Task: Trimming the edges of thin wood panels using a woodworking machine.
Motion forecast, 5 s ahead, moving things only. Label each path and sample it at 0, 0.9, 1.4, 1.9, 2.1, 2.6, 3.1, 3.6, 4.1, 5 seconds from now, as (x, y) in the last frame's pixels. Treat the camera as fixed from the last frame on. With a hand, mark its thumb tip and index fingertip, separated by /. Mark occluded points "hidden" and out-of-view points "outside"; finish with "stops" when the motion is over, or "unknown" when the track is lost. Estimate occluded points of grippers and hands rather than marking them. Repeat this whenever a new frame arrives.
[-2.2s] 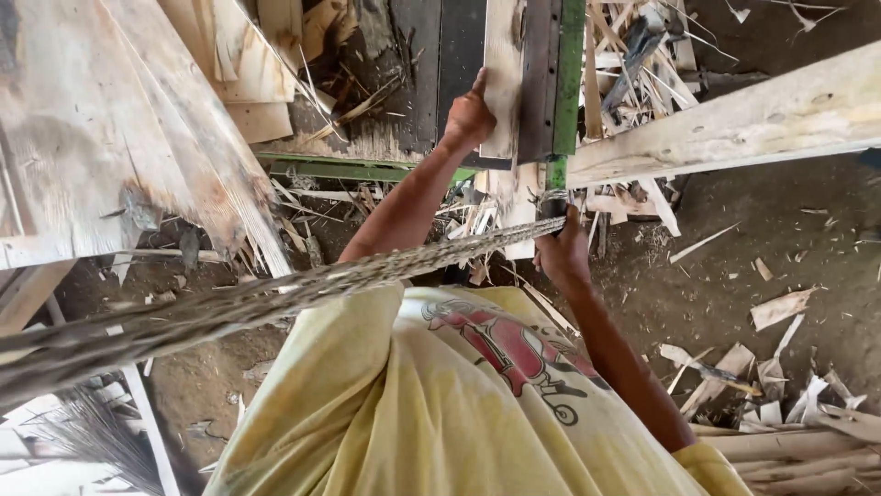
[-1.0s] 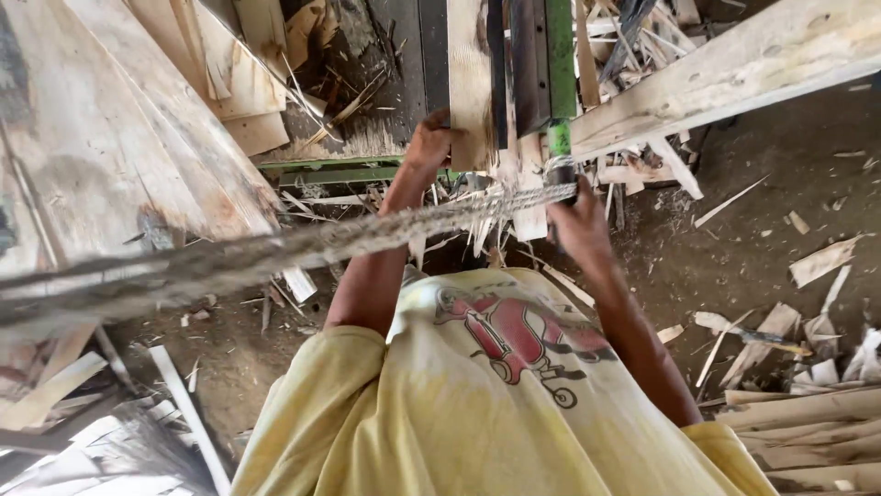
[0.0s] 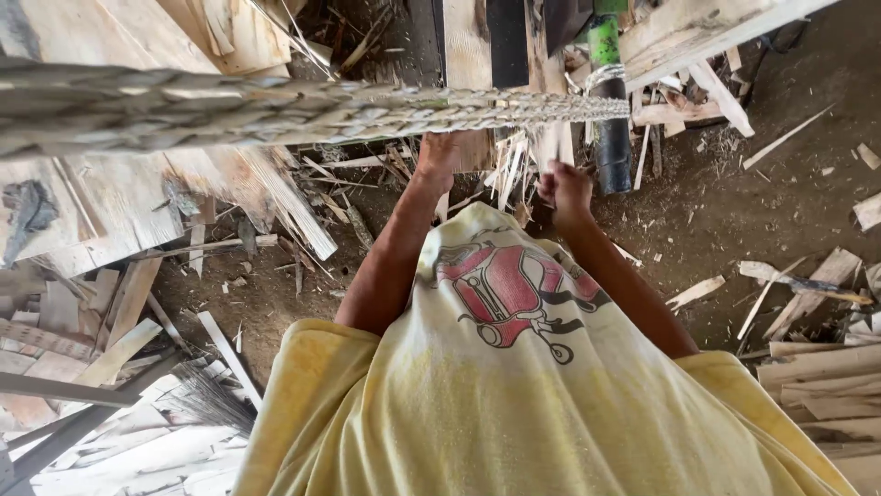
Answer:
green cutter lever with blade: (595, 21) (595, 21) (595, 21) outside outside (600, 0) (562, 39) outside outside outside
long pale wood strip: (468, 55) outside (286, 67) (249, 17) outside (259, 3) (258, 14) (130, 81) (241, 151) (1, 140)
bowed wood strip: (296, 34) (296, 34) (296, 34) (296, 34) (296, 34) (296, 34) (296, 34) (296, 34) (296, 34) outside
left hand: (464, 134)/(461, 122) (421, 124)/(420, 111) (401, 72)/(415, 72) (372, 23)/(361, 21) (286, 13)/(280, 12) (236, 15)/(221, 18) (249, 25)/(237, 31) (259, 86)/(255, 80) (287, 123)/(299, 121) (188, 168)/(174, 165)
right hand: (550, 162)/(549, 163) (438, 211)/(432, 206) (511, 204)/(506, 205) (647, 178)/(632, 141) (600, 172)/(615, 130) (604, 172)/(623, 133) (567, 197)/(588, 170) (639, 152)/(608, 141) (513, 212)/(518, 209) (300, 61)/(298, 33)

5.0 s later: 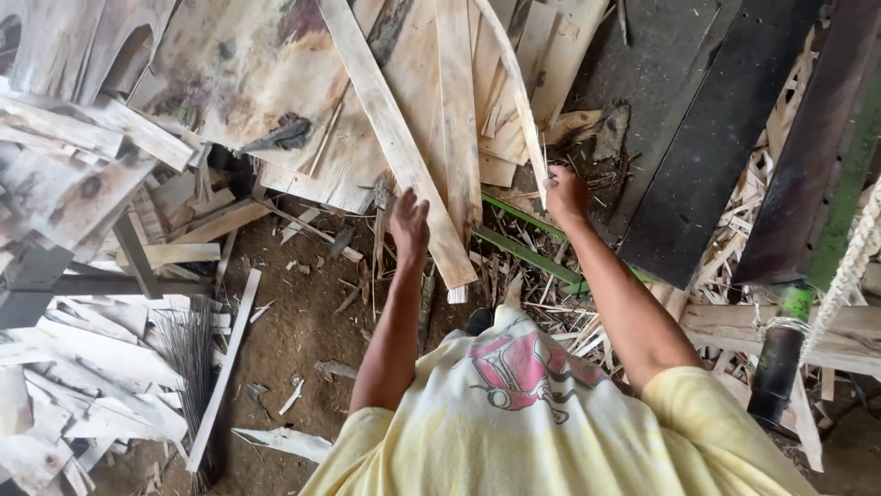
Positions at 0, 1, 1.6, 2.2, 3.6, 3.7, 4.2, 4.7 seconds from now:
green cutter lever with blade: (819, 172) (819, 172) (819, 172) (819, 172) (819, 172) (819, 172) (772, 319) (714, 299)
long pale wood strip: (392, 131) (433, 162) stops
bowed wood strip: (515, 83) (654, 281) (677, 286) (613, 232) (757, 336) (766, 334) (679, 238) (665, 198)
left hand: (424, 197)/(410, 186) (577, 238)/(567, 228) (513, 152)/(485, 139) (454, 133)/(442, 116) (525, 232)/(530, 227) (529, 225)/(533, 221) (546, 178)/(551, 178) (549, 125)/(575, 131)
right hand: (543, 182)/(553, 164) (659, 409)/(660, 391) (701, 440)/(701, 429) (691, 436)/(687, 440) (587, 316)/(573, 283) (602, 329)/(583, 292) (727, 422)/(746, 387) (653, 404)/(692, 385)

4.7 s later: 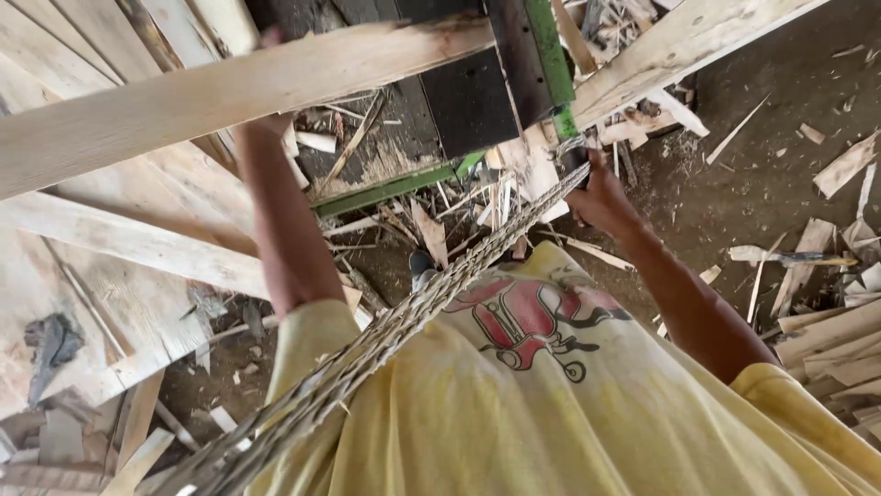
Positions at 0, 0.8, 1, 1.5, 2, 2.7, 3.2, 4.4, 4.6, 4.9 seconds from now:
green cutter lever with blade: (537, 66) (570, 51) (525, 72) (547, 46) (552, 38) (555, 52) (580, 40) (538, 37) (542, 21) (545, 2)
bowed wood strip: (248, 85) (264, 94) (261, 110) (223, 141) (214, 137) (329, 131) (337, 103) (390, 168) (380, 190) (276, 208)
short wood strip: hidden hidden hidden hidden (291, 43) (221, 138) stops
left hand: (231, 61)/(269, 39) (311, 78)/(294, 95) (316, 92)/(305, 97) (289, 90)/(280, 90) (219, 162)/(198, 146) (328, 110)/(337, 100) (361, 83)/(358, 74) (410, 244)/(402, 221) (413, 270)/(404, 243) (337, 249)/(326, 244)
right hand: (567, 198)/(582, 153) (595, 186)/(600, 153) (556, 198)/(574, 165) (578, 188)/(590, 159) (599, 193)/(602, 152) (580, 175)/(575, 150) (608, 165)/(611, 137) (562, 169)/(575, 132) (564, 169)/(577, 133) (574, 168)/(591, 138)

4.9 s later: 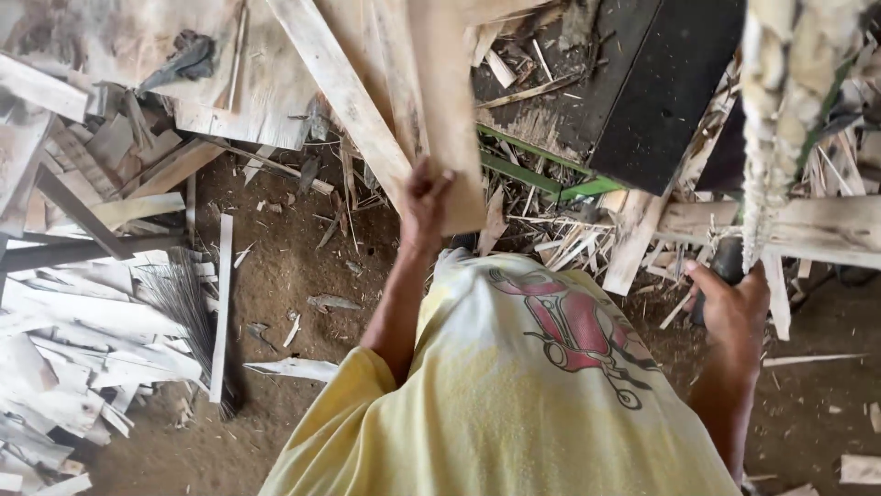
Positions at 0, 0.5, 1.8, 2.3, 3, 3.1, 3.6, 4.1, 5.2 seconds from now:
green cutter lever with blade: (785, 124) (801, 112) (786, 117) (794, 117) (817, 142) (817, 142) (817, 142) (842, 107) (755, 115)
bowed wood strip: (447, 103) outside stops
long knotty wood strip: hidden hidden hidden hidden (575, 106) (594, 145) outside (522, 15) (577, 81)
left hand: (452, 174)/(443, 165) (397, 174)/(363, 182) (394, 72)/(365, 61) (388, 69)/(378, 71) (533, 114)/(533, 114) (540, 90)/(537, 88) (579, 61)/(574, 56) (586, 77)/(572, 77) (490, 177)/(496, 177)
right hand: (689, 267)/(720, 257) (696, 262)/(726, 252) (690, 268)/(720, 253) (695, 269)/(734, 251) (572, 220)/(577, 184) (586, 226)/(597, 190) (753, 260)/(727, 240) (745, 252)/(754, 232) (658, 266)/(681, 249)

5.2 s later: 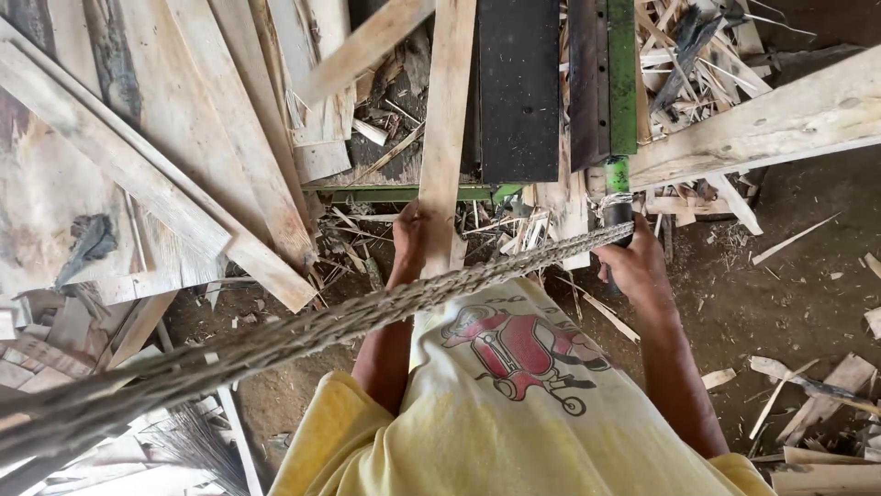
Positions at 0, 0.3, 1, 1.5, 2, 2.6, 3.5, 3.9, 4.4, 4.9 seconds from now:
green cutter lever with blade: (608, 90) (607, 85) (603, 60) (613, 81) (616, 91) (618, 103) (599, 125) (622, 106) (594, 119) (605, 121)
short wood strip: (369, 48) (369, 48) (369, 48) (369, 48) (408, 41) (406, 61) (476, 99) (489, 88) (481, 107) (517, 99)
long knotty wood strip: (446, 117) (446, 115) (301, 143) (183, 144) stops
left hand: (425, 213)/(430, 211) (428, 212)/(431, 206) (366, 198)/(355, 197) (345, 134)/(301, 118) (351, 110)/(320, 85) (352, 107)/(355, 104) (406, 89)/(407, 90) (417, 75)/(414, 76) (426, 114)/(429, 117) (516, 133)/(494, 109)
right hand: (598, 246)/(612, 218) (598, 246)/(615, 217) (600, 236)/(621, 205) (614, 243)/(629, 215) (602, 255)/(628, 233) (607, 246)/(619, 229) (598, 245)/(607, 225) (623, 226)/(633, 204) (592, 248)/(601, 233) (597, 255)/(614, 211)

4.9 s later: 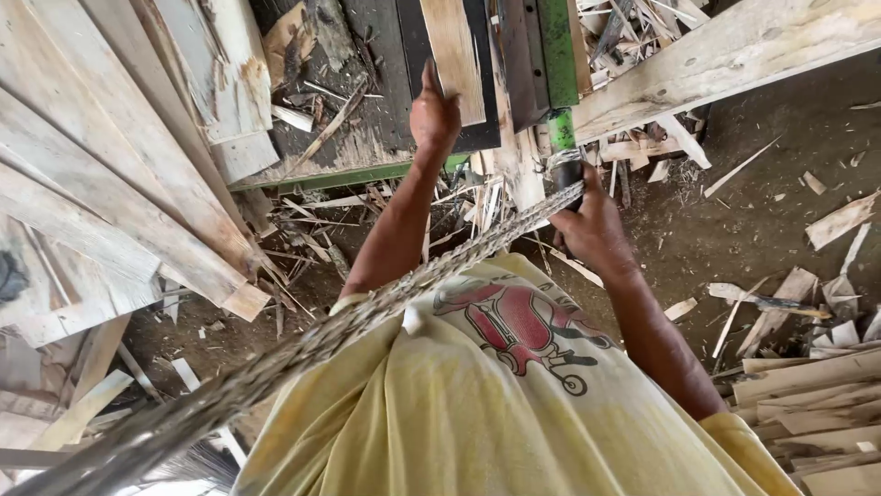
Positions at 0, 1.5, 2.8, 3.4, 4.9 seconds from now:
green cutter lever with blade: (545, 66) (527, 83) (553, 20) outside (587, 25)
short wood strip: (452, 52) (485, 59) (369, 78) (87, 157) (39, 134)
left hand: (457, 91)/(429, 67) (467, 60)/(461, 42) (399, 146)/(389, 134) (160, 175)/(99, 185) (364, 133)/(348, 102)
right hand: (554, 213)/(566, 165) (548, 207)/(556, 178) (554, 201)/(574, 170) (567, 181)/(588, 161) (580, 174)/(620, 144)

